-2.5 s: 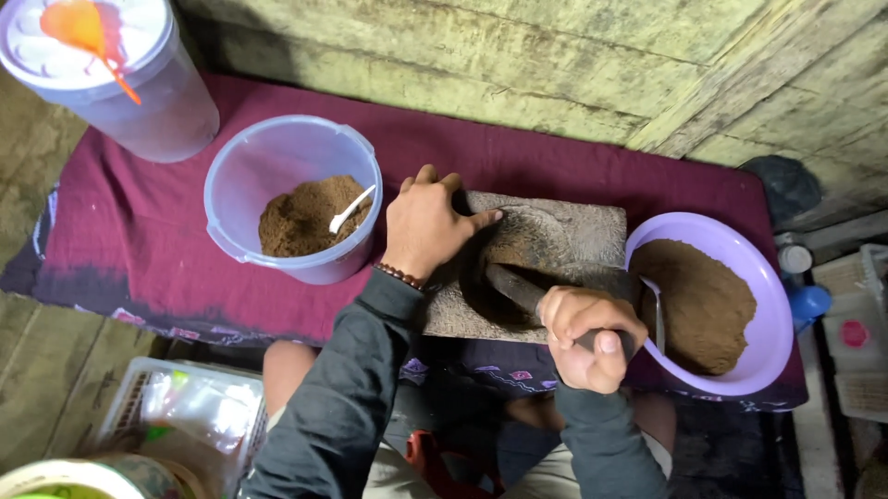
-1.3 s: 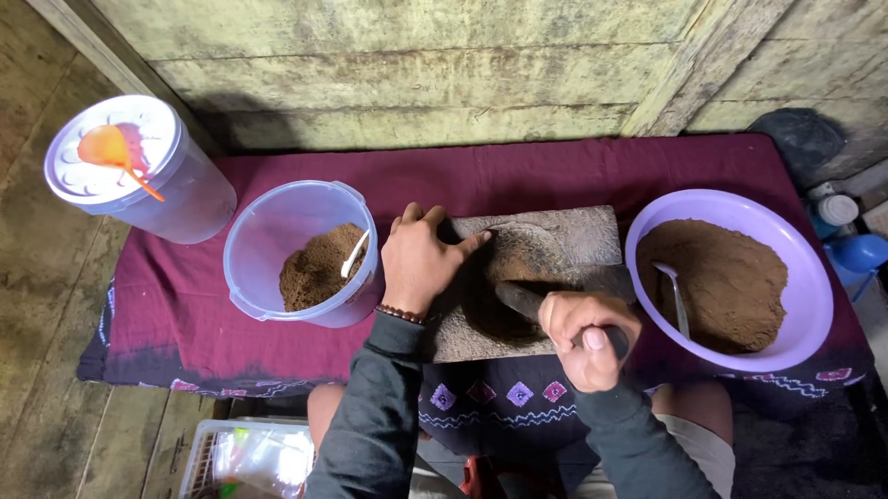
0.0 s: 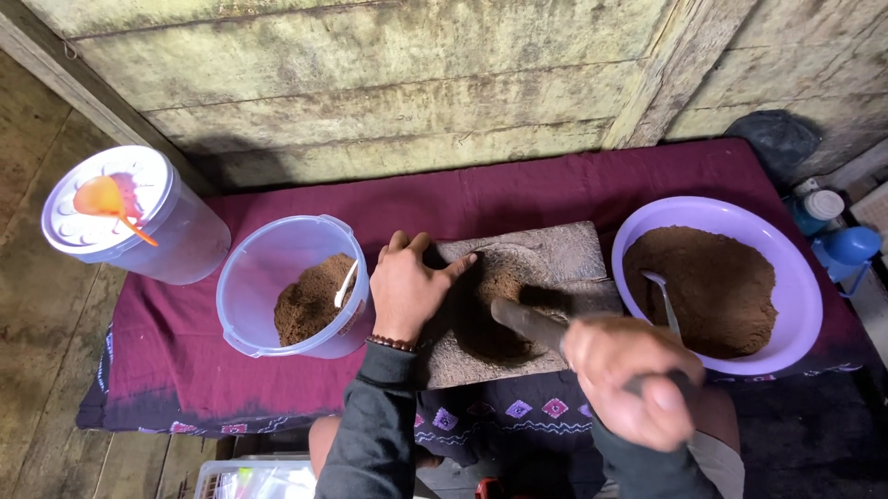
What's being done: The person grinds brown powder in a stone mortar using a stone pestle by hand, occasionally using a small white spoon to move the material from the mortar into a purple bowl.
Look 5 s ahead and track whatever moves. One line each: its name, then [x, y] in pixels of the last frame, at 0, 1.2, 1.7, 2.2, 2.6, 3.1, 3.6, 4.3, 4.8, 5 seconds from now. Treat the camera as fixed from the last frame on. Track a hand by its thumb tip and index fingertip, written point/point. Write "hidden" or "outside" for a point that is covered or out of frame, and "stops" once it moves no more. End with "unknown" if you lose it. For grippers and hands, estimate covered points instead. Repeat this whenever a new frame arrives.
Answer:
dark stone pestle: [572, 344] [522, 293] [529, 262] [522, 243] [506, 249] [468, 271] [476, 295] [504, 322] stops
left hand: [473, 260]/[430, 258] [469, 257]/[432, 246] [511, 283]/[501, 254] [546, 252]/[536, 242] [542, 230]/[525, 258] [467, 206]/[470, 242] [487, 239]/[489, 279] [513, 293]/[512, 328] [505, 298]/[501, 340] [509, 296]/[504, 336]
right hand: [649, 382]/[605, 383] [533, 256]/[527, 289] [522, 200]/[506, 179] [521, 170]/[509, 131] [540, 167]/[537, 153] [506, 246]/[539, 228] [519, 258]/[538, 232] [511, 265]/[544, 243] stops

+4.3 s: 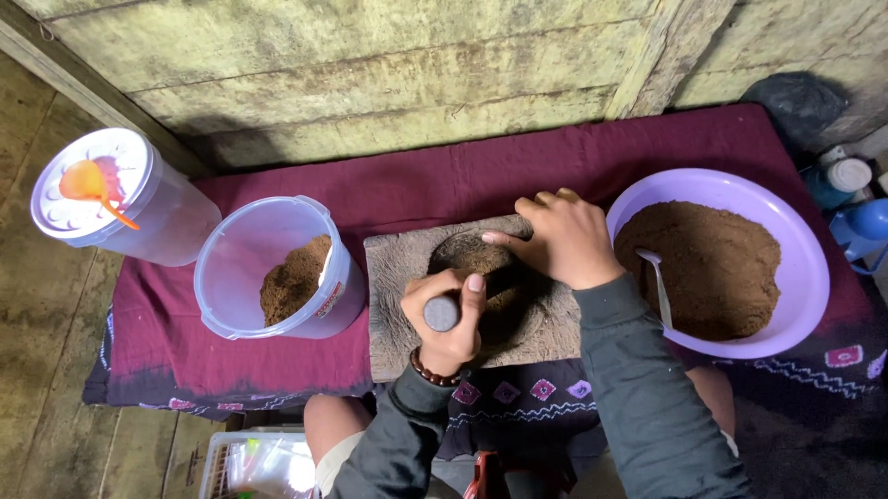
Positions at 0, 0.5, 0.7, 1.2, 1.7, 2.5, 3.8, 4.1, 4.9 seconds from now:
dark stone pestle: [465, 302] [460, 293] [469, 297] [463, 334] [452, 337] [454, 326] [459, 311] [455, 319] [454, 350]
left hand: [474, 272]/[474, 308] [458, 278]/[457, 321] [469, 276]/[465, 316] [467, 334]/[458, 365] [457, 353]/[445, 385] [454, 335]/[448, 369] [460, 290]/[459, 335] [456, 299]/[454, 343] [463, 375]/[449, 401]

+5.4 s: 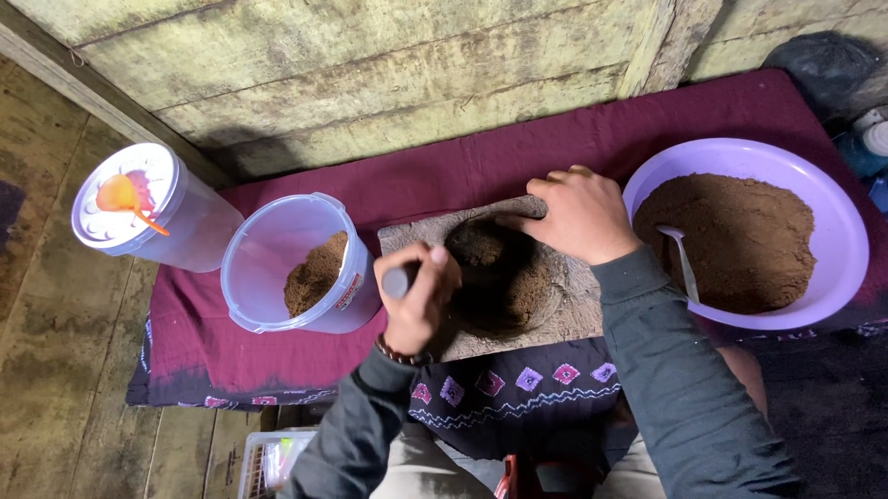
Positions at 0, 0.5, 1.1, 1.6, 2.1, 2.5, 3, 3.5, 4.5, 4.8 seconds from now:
dark stone pestle: [433, 287] [436, 249] [469, 262] [483, 290] [474, 285] [489, 274] [480, 285] [472, 308] [474, 302] [450, 306]
left hand: [443, 250]/[440, 295] [409, 192]/[402, 229] [479, 240]/[473, 277] [499, 287]/[484, 331] [489, 275]/[478, 320] [506, 243]/[497, 281] [480, 265]/[478, 311] [470, 313]/[456, 349] [465, 288]/[460, 335] [435, 301]/[435, 344]
right hand: [501, 224]/[530, 196] [491, 211]/[529, 187] [498, 219]/[534, 198] [496, 216]/[529, 196] [496, 222]/[533, 201] [500, 223]/[535, 199] [498, 222]/[537, 202] [498, 220]/[543, 206] [499, 226]/[533, 201] [497, 216]/[545, 213]

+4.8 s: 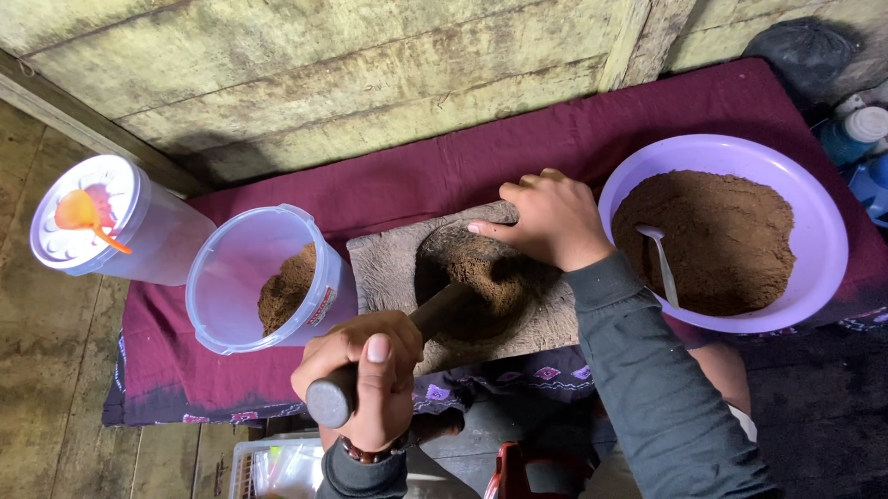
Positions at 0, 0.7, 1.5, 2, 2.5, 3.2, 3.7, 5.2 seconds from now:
dark stone pestle: [405, 335] [439, 314] [420, 300] [433, 313] [464, 292] [455, 306] [442, 296] [449, 327]
left hand: [385, 334]/[392, 375] [422, 297]/[430, 342] [412, 255]/[422, 301] [430, 287]/[432, 335] [461, 268]/[465, 311] [448, 283]/[447, 331] [438, 276]/[442, 324] [453, 312]/[445, 354]
right hand: [468, 223]/[519, 216] [472, 232]/[506, 202] [474, 230]/[504, 198] [472, 230]/[509, 205] stops

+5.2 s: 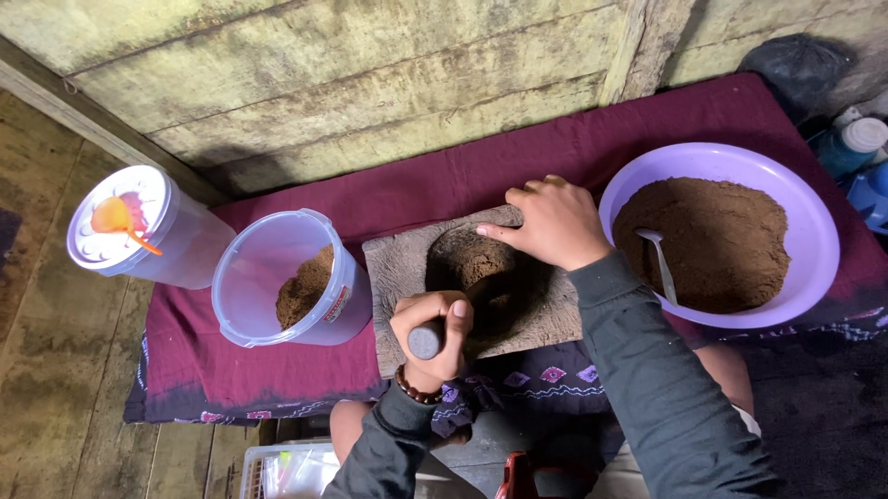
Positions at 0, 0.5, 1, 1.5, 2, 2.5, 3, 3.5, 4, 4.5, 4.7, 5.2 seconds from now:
dark stone pestle: [458, 310] [454, 311] [455, 277] [455, 308] [437, 325] [468, 307] [449, 315] [459, 286] [456, 289] [447, 298] [449, 297] [445, 319]
left hand: [461, 296]/[454, 336] [449, 295]/[444, 339] [448, 261]/[450, 295] [450, 309]/[443, 344] [422, 345]/[425, 378] [471, 305]/[460, 345] [435, 313]/[442, 355] [460, 272]/[458, 313] [431, 290]/[438, 330] [430, 291]/[428, 332] [429, 288]/[427, 326] [427, 309]/[429, 346]

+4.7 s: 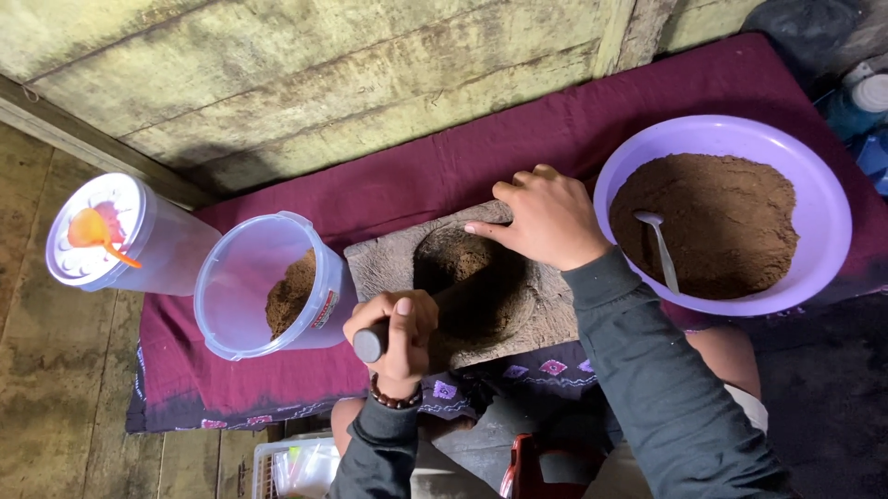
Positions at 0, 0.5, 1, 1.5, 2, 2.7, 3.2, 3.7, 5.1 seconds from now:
dark stone pestle: [430, 306] [422, 336] [472, 322] [457, 336] [444, 309] [451, 324] [448, 291] [449, 302] [402, 247]
left hand: [408, 300]/[410, 337] [401, 328]/[408, 365] [494, 335]/[468, 363] [464, 336]/[455, 377] [440, 308]/[438, 354] [443, 320]/[443, 356] [443, 297]/[435, 335] [443, 295]/[439, 336] [389, 204]/[387, 217]
right hand: [466, 230]/[506, 201] [464, 231]/[506, 203] [467, 228]/[509, 202] [468, 231]/[497, 199] [467, 222]/[499, 199] [465, 226]/[503, 197] [466, 226]/[505, 201] [467, 225]/[497, 198] [457, 212]/[491, 190]

